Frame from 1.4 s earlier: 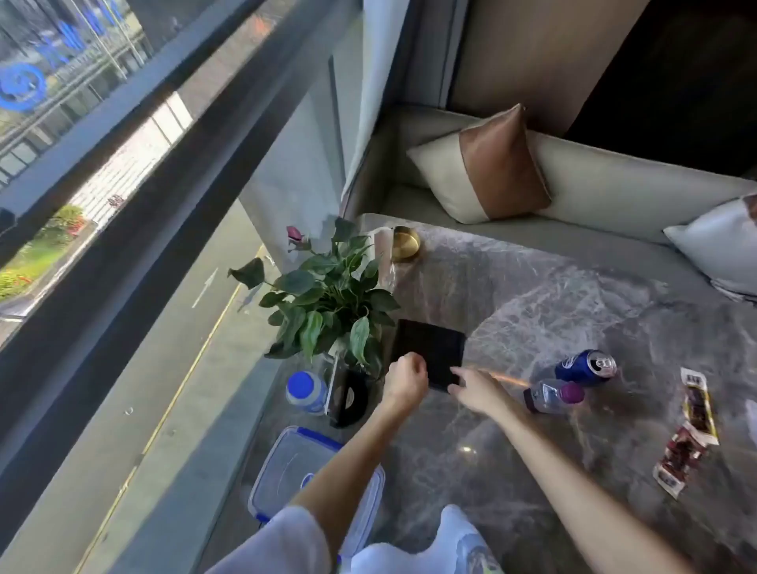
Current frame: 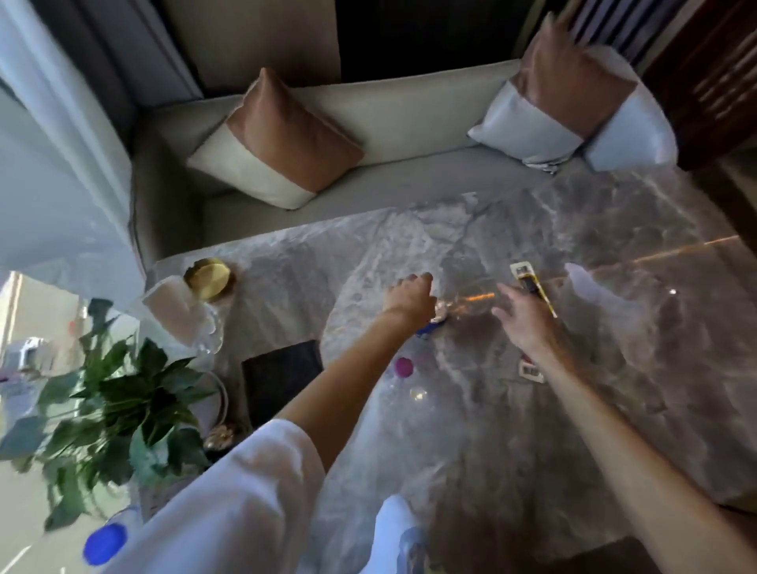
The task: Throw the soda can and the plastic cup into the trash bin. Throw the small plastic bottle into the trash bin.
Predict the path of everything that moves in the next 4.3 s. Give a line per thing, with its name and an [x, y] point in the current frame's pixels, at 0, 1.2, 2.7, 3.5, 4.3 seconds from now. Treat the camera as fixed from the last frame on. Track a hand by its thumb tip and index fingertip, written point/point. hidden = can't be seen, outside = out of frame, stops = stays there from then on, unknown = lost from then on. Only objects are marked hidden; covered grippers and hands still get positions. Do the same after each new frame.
blue soda can: [431, 320] [476, 480] outside outside outside
clear plastic cup: [473, 301] [544, 404] outside hidden hidden
left hand: [432, 297]/[425, 284] [478, 494]/[466, 480] outside outside outside
right hand: [494, 312]/[499, 287] [572, 411]/[552, 368] outside outside outside

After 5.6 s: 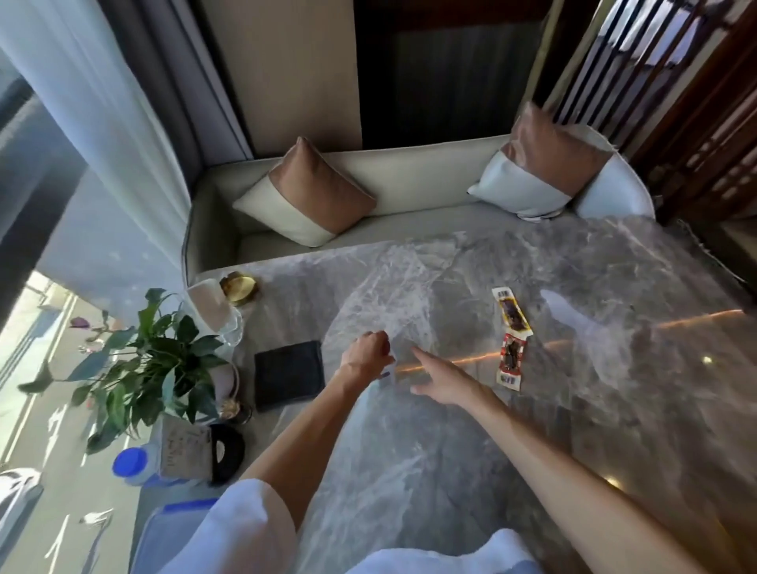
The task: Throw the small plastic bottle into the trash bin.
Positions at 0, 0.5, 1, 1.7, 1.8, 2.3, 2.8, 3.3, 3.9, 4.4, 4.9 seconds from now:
small clear bottle with purple cap: [386, 369] [409, 375] [385, 450] outside outside outside outside outside outside outside hidden
left hand: [389, 357]/[383, 351] [393, 358]/[386, 363] [340, 489]/[357, 491] outside outside outside outside outside outside outside [328, 573]/[324, 569]
right hand: [410, 390]/[415, 344] [441, 379]/[446, 351] [413, 437]/[400, 411] outside outside outside outside outside outside outside [422, 494]/[414, 454]

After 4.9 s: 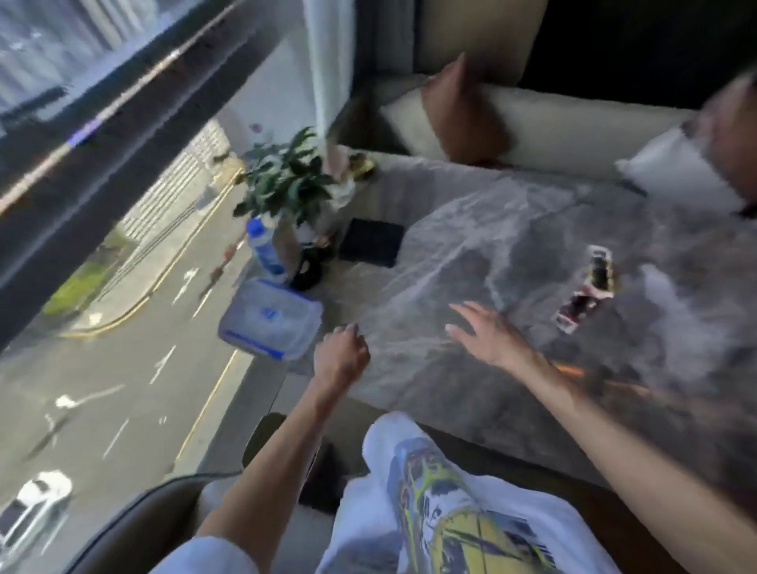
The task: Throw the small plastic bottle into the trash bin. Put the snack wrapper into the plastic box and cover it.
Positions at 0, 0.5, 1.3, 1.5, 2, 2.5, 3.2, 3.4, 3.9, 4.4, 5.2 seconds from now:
clear plastic box with blue clips: [272, 323] [272, 323] [272, 323] [279, 318] [280, 320] [280, 319] [445, 348] [502, 367] [532, 376] [530, 374] [515, 377]
clear plastic lid with blue label: [270, 316] [270, 316] [270, 316] [277, 312] [278, 314] [279, 314] [445, 341] [503, 361] [536, 369] [535, 366] [523, 371]
left hand: [358, 341]/[355, 343] [507, 315]/[503, 313] [235, 279]/[237, 291] [230, 284]/[235, 297] [242, 292]/[248, 301] [245, 298]/[252, 303] [394, 334]/[389, 330] [449, 351]/[451, 351] [539, 328]/[537, 311] [500, 355]/[505, 361] [484, 366]/[486, 367]
right hand: [449, 329]/[456, 307] [634, 352]/[642, 339] [332, 275]/[351, 284] [313, 288]/[323, 303] [314, 295]/[323, 316] [315, 300]/[320, 319] [494, 330]/[483, 339] [556, 357]/[542, 364] [551, 423]/[545, 445] [569, 378]/[559, 385] [547, 387]/[547, 386]

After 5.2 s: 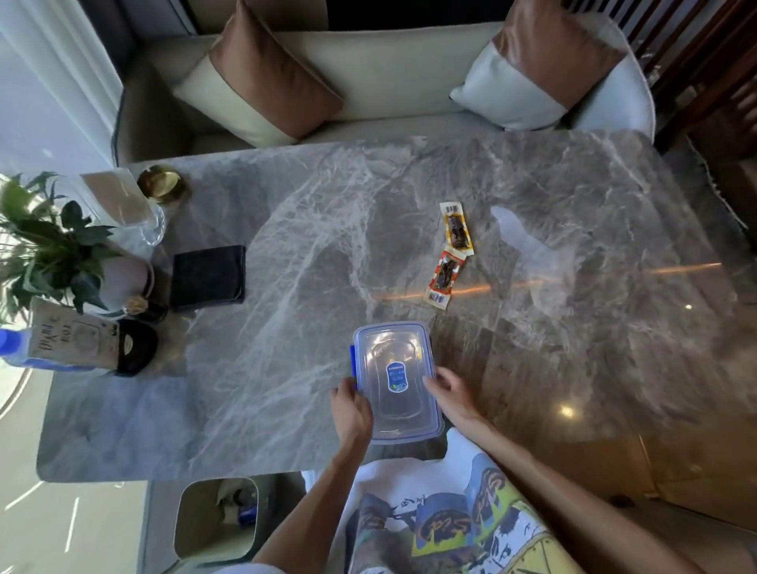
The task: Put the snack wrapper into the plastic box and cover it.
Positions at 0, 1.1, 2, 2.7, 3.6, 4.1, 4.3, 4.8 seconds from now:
clear plastic lid with blue label: [397, 378] [501, 385] [473, 372] [474, 374] [472, 365] stops
yellow snack wrapper: [457, 228] [457, 228] [457, 228] [457, 228] [457, 228] [456, 205] [463, 188] [445, 271]
left hand: [355, 394]/[363, 386] [406, 416]/[407, 417] [351, 414]/[350, 390] [343, 404]/[345, 378] [430, 246]/[429, 251] [463, 193]/[457, 209] [460, 186]/[463, 182] [452, 278]/[438, 272]
right hand: [425, 384]/[427, 378] [528, 405]/[536, 385] [504, 392]/[509, 375] [473, 420]/[464, 393] [494, 238]/[488, 244] [470, 207]/[469, 210] [474, 191]/[477, 193] [452, 277]/[455, 278]

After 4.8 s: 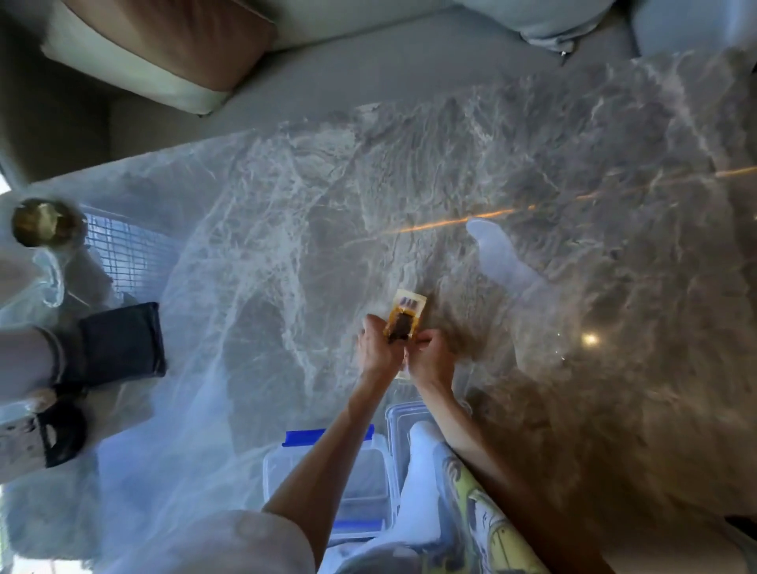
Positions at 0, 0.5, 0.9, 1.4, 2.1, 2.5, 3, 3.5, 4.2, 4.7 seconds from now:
clear plastic lid with blue label: [408, 436] [408, 436] [408, 436] [408, 436] [408, 436] [408, 436] [408, 436] [408, 436] [432, 454] [469, 430]
yellow snack wrapper: [403, 320] [397, 348] [383, 367] [318, 463] [333, 484] [336, 478] [336, 474] [333, 480] stops
left hand: [405, 344]/[388, 333] [374, 364]/[387, 344] [361, 388]/[350, 362] [271, 483]/[273, 478] [296, 508]/[298, 512] [301, 502]/[302, 519] [291, 501]/[301, 493] [290, 498]/[298, 492] [410, 438]/[411, 412] [432, 410]/[422, 388]
right hand: [405, 342]/[411, 339] [405, 359]/[396, 342] [402, 380]/[404, 368] [352, 469]/[351, 464] [351, 489]/[356, 487] [360, 486]/[359, 475] [361, 498]/[354, 478] [350, 506]/[346, 487] [447, 542]/[453, 547] [487, 521]/[504, 497]

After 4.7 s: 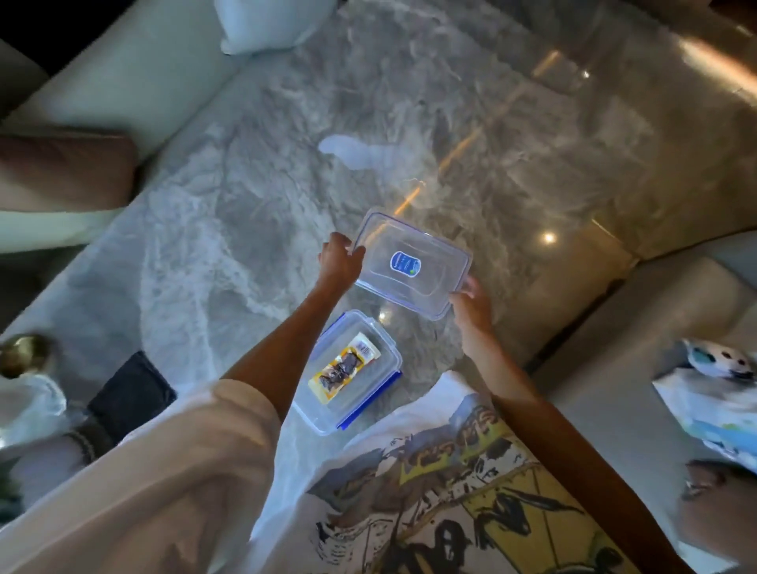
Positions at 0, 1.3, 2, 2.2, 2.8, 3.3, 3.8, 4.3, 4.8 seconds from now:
clear plastic lid with blue label: [407, 264] [342, 359] stops
left hand: [359, 252]/[346, 248] [308, 415]/[294, 407] [312, 421]/[292, 405] [303, 423]/[283, 402] [318, 358]/[307, 337] [319, 370]/[307, 335] [363, 434]/[336, 378] [351, 426]/[337, 377] [346, 418]/[332, 376]
right hand: [448, 298]/[450, 277] [373, 343]/[363, 315] [380, 349]/[368, 325] [380, 353]/[367, 325] [362, 380]/[331, 342] [359, 374]/[335, 333] [381, 370]/[401, 367] [381, 379]/[403, 338] [386, 395]/[358, 361]

